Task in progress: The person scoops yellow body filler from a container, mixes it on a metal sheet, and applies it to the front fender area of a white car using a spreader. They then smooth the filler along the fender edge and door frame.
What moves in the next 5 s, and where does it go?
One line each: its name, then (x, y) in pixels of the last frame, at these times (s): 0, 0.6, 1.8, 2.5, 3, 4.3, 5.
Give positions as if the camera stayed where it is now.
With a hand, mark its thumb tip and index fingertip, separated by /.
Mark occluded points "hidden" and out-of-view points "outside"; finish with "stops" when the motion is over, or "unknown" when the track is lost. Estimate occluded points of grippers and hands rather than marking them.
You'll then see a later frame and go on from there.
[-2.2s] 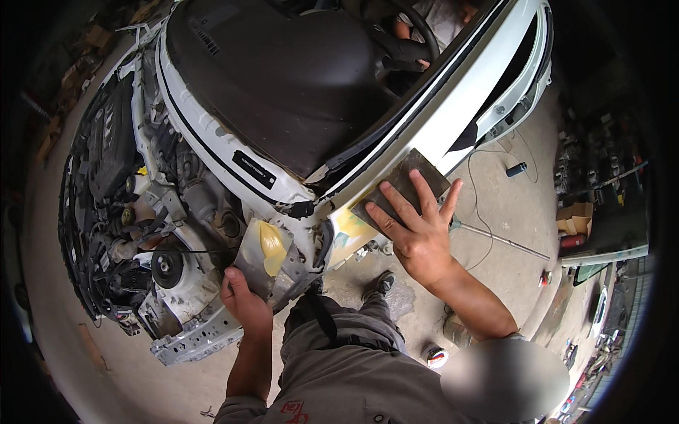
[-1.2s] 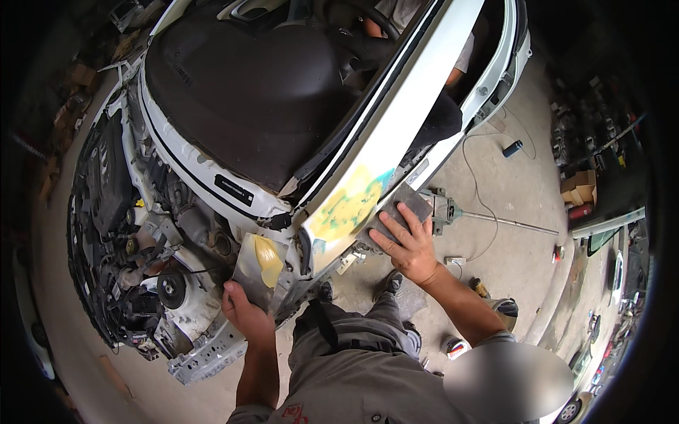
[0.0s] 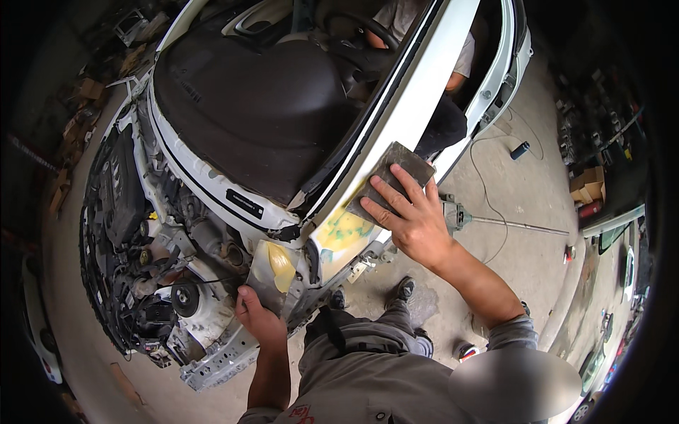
metal sheet with yellow filler: (272, 278) (262, 282) (268, 280) (263, 279) (274, 277) (370, 262) (323, 279)
gray rectangular filler spreader: (390, 184) (403, 208) (408, 197) (399, 184) (414, 177) (410, 254) (398, 154)
left hand: (237, 288)/(259, 280) (229, 293)/(248, 283) (237, 291)/(255, 284) (232, 291)/(254, 284) (242, 286)/(260, 279) (350, 269)/(356, 251) (305, 289)/(307, 274)
right hand: (396, 222)/(371, 202) (405, 238)/(385, 222) (411, 231)/(389, 212) (404, 222)/(380, 202) (417, 215)/(394, 195) (425, 262)/(411, 244) (405, 186)/(382, 169)

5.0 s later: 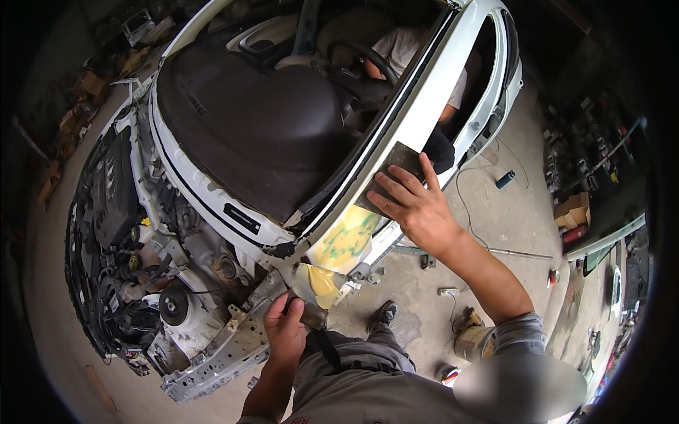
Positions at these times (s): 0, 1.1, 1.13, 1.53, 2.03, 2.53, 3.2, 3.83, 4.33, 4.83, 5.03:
metal sheet with yellow filler: (315, 294) (305, 294) (304, 294) (311, 291) (308, 290) (304, 287) (299, 294) (303, 292) (336, 308) (348, 308) (337, 308)
gray rectangular filler spreader: (392, 180) (418, 193) (418, 192) (414, 185) (409, 176) (389, 234) (402, 221) (373, 246) (368, 298) (384, 323) (362, 340)
left hand: (298, 302)/(300, 289) (290, 303)/(291, 291) (290, 303)/(291, 291) (294, 300)/(296, 288) (293, 298)/(295, 285) (287, 295)/(288, 281) (285, 300)/(286, 287) (287, 301)/(288, 287) (316, 308)/(320, 298) (329, 325)/(330, 308) (313, 323)/(315, 305)
right hand: (396, 210)/(376, 193) (420, 218)/(401, 200) (421, 218)/(403, 199) (416, 214)/(397, 193) (413, 206)/(395, 185) (388, 259)/(371, 246) (398, 247)/(383, 230) (372, 270)/(358, 252) (377, 310)/(367, 293) (380, 345)/(378, 324) (359, 360)/(352, 340)

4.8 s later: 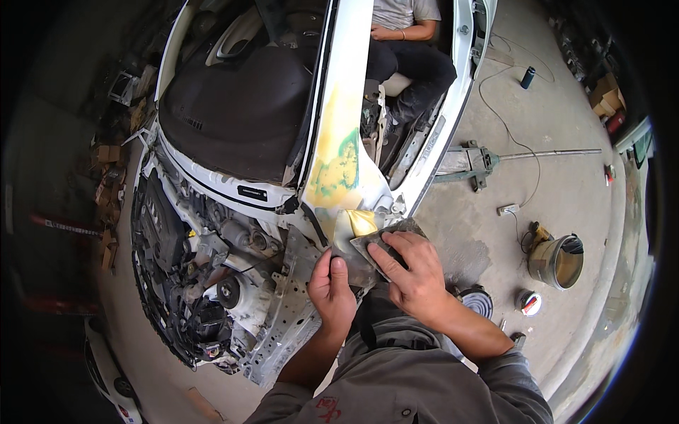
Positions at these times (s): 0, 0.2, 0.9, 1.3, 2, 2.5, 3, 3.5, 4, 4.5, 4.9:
metal sheet with yellow filler: (355, 242) (343, 244) (264, 237) (271, 234) (273, 236) (277, 237) (288, 267) (316, 314) (328, 316) stops
gray rectangular filler spreader: (388, 248) (377, 272) (367, 203) (336, 229) (355, 207) (328, 252) (365, 258) (352, 198) (360, 224) (345, 200) (360, 228)
left hand: (338, 262)/(339, 246) (321, 263)/(321, 246) (242, 246)/(248, 232) (249, 242)/(257, 230) (251, 243)/(258, 230) (258, 244)/(266, 231) (274, 272)/(283, 259) (302, 318)/(305, 310) (316, 322)/(318, 313) stops
right hand: (395, 273)/(377, 249) (383, 295)/(362, 273) (365, 213)/(368, 198) (338, 250)/(337, 220) (350, 219)/(357, 197) (329, 272)/(327, 241) (363, 260)/(362, 240) (360, 219)/(338, 214) (359, 242)/(342, 238) (352, 220)/(331, 213) (358, 244)/(343, 241)

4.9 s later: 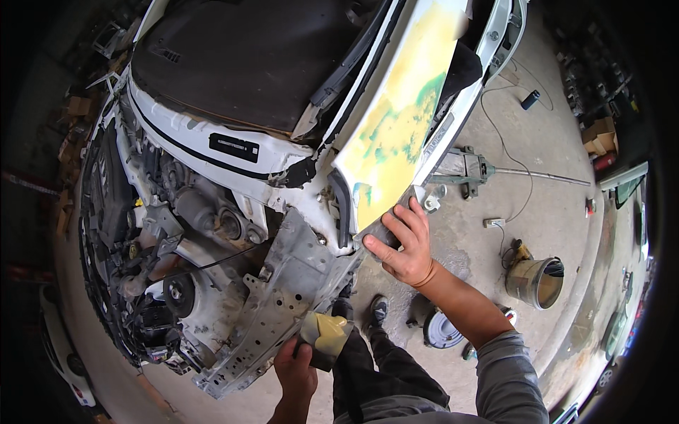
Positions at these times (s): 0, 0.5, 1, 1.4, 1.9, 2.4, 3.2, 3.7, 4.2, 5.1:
metal sheet with yellow filler: (324, 339) (355, 319) (306, 322) (306, 328) (325, 311) (363, 283) (247, 272) (252, 270) (259, 272) (262, 273)
gray rectangular filler spreader: (388, 224) (386, 311) (400, 185) (352, 260) (394, 314) (401, 312) (388, 206) (394, 197) (374, 232) (361, 254)
left hand: (307, 346)/(309, 334) (326, 325)/(331, 306) (288, 330)/(292, 313) (289, 335)/(292, 320) (303, 329)/(308, 304) (332, 311)/(330, 286) (221, 291)/(228, 272) (222, 286)/(228, 268) (230, 288)/(238, 269) (236, 290)/(237, 265)
right hand: (379, 246)/(365, 240) (401, 322)/(383, 305) (407, 215)/(393, 178) (356, 283)/(343, 254) (409, 325)/(400, 303) (390, 342)/(390, 313) (385, 232)/(396, 198) (391, 224)/(406, 190) (365, 258)/(372, 220) (360, 274)/(368, 240)

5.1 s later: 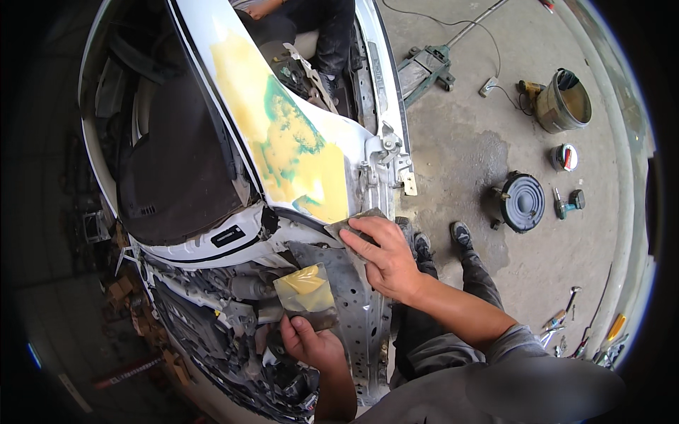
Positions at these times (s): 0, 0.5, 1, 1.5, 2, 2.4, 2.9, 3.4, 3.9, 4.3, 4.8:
metal sheet with yellow filler: (307, 297) (306, 296) (305, 300) (302, 300) (304, 302) (346, 298) (311, 302) (318, 303) (319, 290) (312, 296) (314, 300)
gray rectangular filler spreader: (356, 234) (351, 216) (345, 200) (361, 219) (357, 236) (366, 280) (365, 174) (357, 206) (377, 262) (346, 150) (333, 196)
left hand: (295, 321)/(289, 303) (295, 320)/(290, 302) (293, 324)/(290, 307) (291, 324)/(289, 308) (293, 326)/(290, 310) (322, 314)/(321, 294) (295, 319)/(294, 290) (304, 319)/(302, 290) (307, 301)/(306, 274) (296, 310)/(296, 286) (297, 312)/(296, 291)
right hand: (372, 246)/(348, 223) (362, 237)/(341, 207) (364, 220)/(341, 192) (385, 238)/(366, 211) (369, 255)/(342, 237) (387, 294)/(365, 274) (375, 168)/(374, 168) (364, 214)/(359, 214) (390, 257)/(373, 242) (358, 163)/(350, 143) (349, 222)/(333, 189)

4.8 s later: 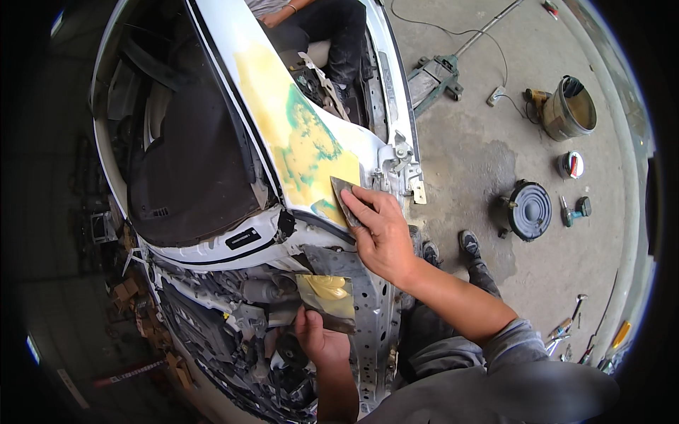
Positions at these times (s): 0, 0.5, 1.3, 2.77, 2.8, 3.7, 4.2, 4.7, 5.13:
metal sheet with yellow filler: (327, 302) (354, 294) (366, 292) (362, 307) (362, 306) (367, 292) (376, 287) (361, 293) (362, 299)
gray rectangular filler spreader: (348, 201) (373, 271) (367, 182) (386, 187) (384, 187) (377, 165) (383, 193) (387, 174) (431, 220)
left hand: (310, 314)/(309, 294) (333, 309)/(335, 287) (355, 308)/(336, 287) (349, 326)/(338, 299) (348, 326)/(337, 299) (361, 307)/(344, 280) (368, 295)/(349, 277) (357, 307)/(341, 280) (336, 318)/(337, 293)
right hand: (362, 227)/(348, 195) (394, 288)/(376, 267) (394, 199)/(377, 170) (386, 172)/(376, 171) (385, 174)/(376, 172) (391, 172)/(378, 162) (394, 200)/(382, 181) (402, 188)/(385, 170) (427, 196)/(415, 201)

